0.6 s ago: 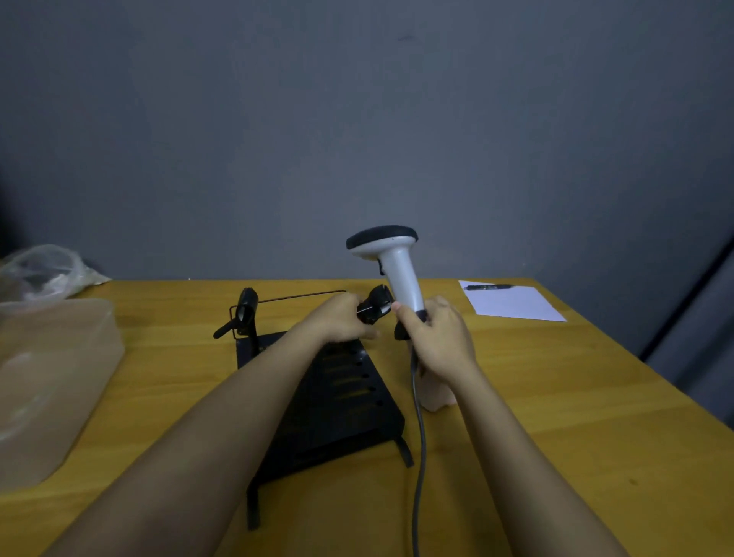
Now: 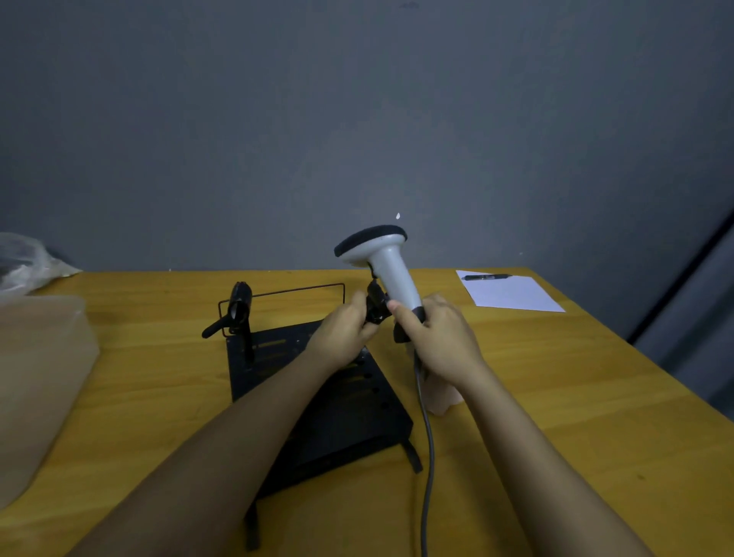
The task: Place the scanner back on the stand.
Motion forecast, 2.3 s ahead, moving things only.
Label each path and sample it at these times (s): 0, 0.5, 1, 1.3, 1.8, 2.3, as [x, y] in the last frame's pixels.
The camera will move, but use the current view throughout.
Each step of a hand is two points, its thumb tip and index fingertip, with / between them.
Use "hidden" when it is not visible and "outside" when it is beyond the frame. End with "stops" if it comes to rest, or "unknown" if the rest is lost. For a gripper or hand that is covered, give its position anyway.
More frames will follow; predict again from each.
white and black barcode scanner: [390, 271] [377, 279] [378, 277] [389, 277] [392, 293] [365, 337]
black metal stand with clamps: [325, 396] [321, 396] [321, 384] [323, 371] [310, 367] [310, 367]
pink cloth: [440, 394] [441, 399] [456, 365] [460, 366] [353, 359] [97, 344]
left hand: [377, 320]/[371, 314] [371, 317]/[363, 312] [370, 318]/[366, 312] [380, 315]/[377, 304] [345, 290]/[336, 268] outside
right hand: [390, 299]/[410, 328] [371, 311]/[401, 327] [369, 300]/[397, 313] [372, 298]/[402, 317] [407, 250]/[420, 270] [31, 202]/[35, 245]

